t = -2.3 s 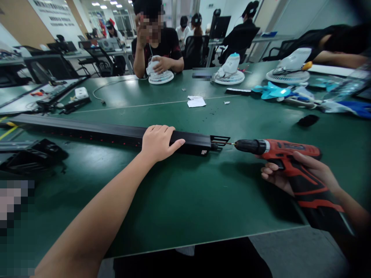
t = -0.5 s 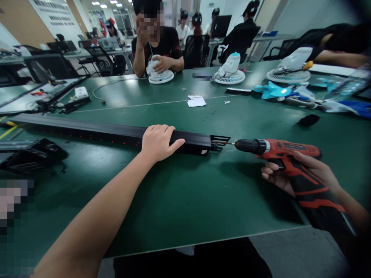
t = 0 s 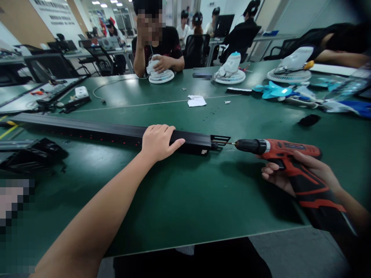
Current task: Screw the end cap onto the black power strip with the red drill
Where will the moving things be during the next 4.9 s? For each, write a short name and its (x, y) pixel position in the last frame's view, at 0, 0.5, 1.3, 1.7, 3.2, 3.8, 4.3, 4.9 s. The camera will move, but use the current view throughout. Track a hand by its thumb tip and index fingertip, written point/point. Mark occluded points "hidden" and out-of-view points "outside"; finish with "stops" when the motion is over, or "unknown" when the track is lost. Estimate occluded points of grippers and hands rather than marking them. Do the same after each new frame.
right hand: (287, 150)/(266, 152) (288, 149)/(266, 153) (287, 151)/(267, 152) (288, 150)/(266, 152) (286, 158)/(275, 158) (286, 158)/(273, 156) (287, 160)/(277, 158) (288, 155)/(275, 156)

